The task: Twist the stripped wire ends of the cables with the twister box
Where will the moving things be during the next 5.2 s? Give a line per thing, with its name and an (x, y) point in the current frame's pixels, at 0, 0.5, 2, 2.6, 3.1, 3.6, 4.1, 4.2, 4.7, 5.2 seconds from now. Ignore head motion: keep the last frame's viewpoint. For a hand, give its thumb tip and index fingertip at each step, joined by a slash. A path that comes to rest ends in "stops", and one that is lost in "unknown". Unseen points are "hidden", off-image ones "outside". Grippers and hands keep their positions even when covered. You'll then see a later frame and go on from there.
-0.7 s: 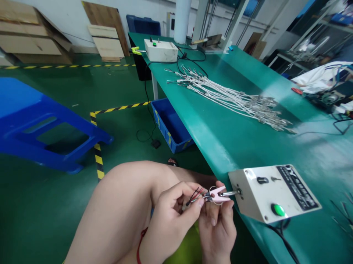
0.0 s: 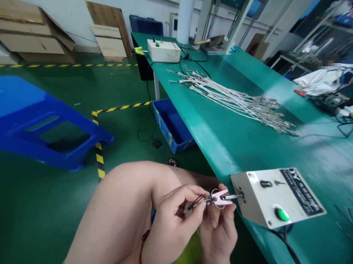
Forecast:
cable with stripped colored wire ends: (192, 205) (194, 205) (190, 206) (187, 215) (194, 227) (192, 224) (192, 214) (192, 212) (184, 202) (184, 197)
left hand: (201, 201)/(202, 209) (202, 203)/(205, 209) (198, 203)/(201, 209) (194, 211)/(195, 218) (203, 228)/(199, 238) unknown
right hand: (231, 202)/(222, 187) (232, 204)/(219, 188) (263, 226)/(286, 217) (228, 234)/(232, 224) (212, 224)/(209, 227) (209, 229)/(214, 223) (210, 219)/(206, 218) (213, 216)/(207, 219) (230, 204)/(215, 212) (233, 201)/(220, 187)

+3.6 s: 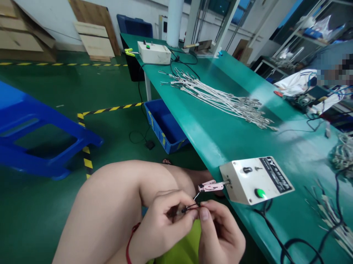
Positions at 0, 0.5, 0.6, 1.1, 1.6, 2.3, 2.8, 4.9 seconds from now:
cable with stripped colored wire ends: (186, 209) (185, 200) (185, 199) (179, 191) (178, 187) (183, 189) stops
right hand: (201, 211)/(205, 206) (201, 203)/(198, 204) (204, 200)/(199, 204) (218, 190)/(206, 198) (222, 187)/(210, 177) (219, 187)/(213, 177) (219, 187)/(212, 177) (245, 205)/(266, 197)

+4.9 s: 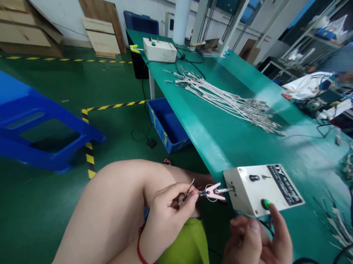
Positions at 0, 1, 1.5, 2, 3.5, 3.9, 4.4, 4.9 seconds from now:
cable with stripped colored wire ends: (186, 197) (185, 212) (184, 222) (181, 209) (185, 194) (185, 194) (186, 196) (185, 197)
left hand: (194, 195)/(195, 197) (196, 214)/(194, 218) unknown
right hand: (251, 217)/(273, 209) (203, 216)/(201, 214) (204, 221)/(210, 214) (199, 213)/(198, 212) (220, 194)/(214, 182) (221, 193)/(214, 182) (221, 196)/(212, 184) (251, 220)/(274, 209)

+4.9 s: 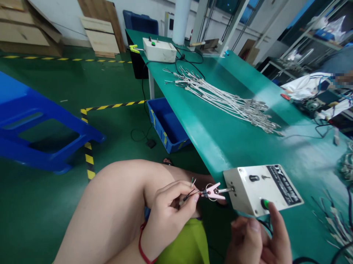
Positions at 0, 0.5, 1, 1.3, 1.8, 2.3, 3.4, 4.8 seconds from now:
cable with stripped colored wire ends: (186, 197) (177, 200) (186, 215) (185, 221) (179, 206) (183, 195) (186, 193) (187, 197)
left hand: (194, 195)/(196, 201) (187, 197)/(188, 204) (195, 216)/(197, 220) (197, 222)/(203, 229) (189, 205)/(191, 211) (191, 196)/(194, 197) (194, 193)/(197, 196) (196, 195)/(200, 200)
right hand: (251, 220)/(273, 209) (215, 222)/(219, 209) (204, 214)/(200, 219) (213, 214)/(210, 210) (211, 204)/(203, 205) (221, 198)/(212, 189) (218, 195)/(214, 184) (262, 220)/(276, 206)

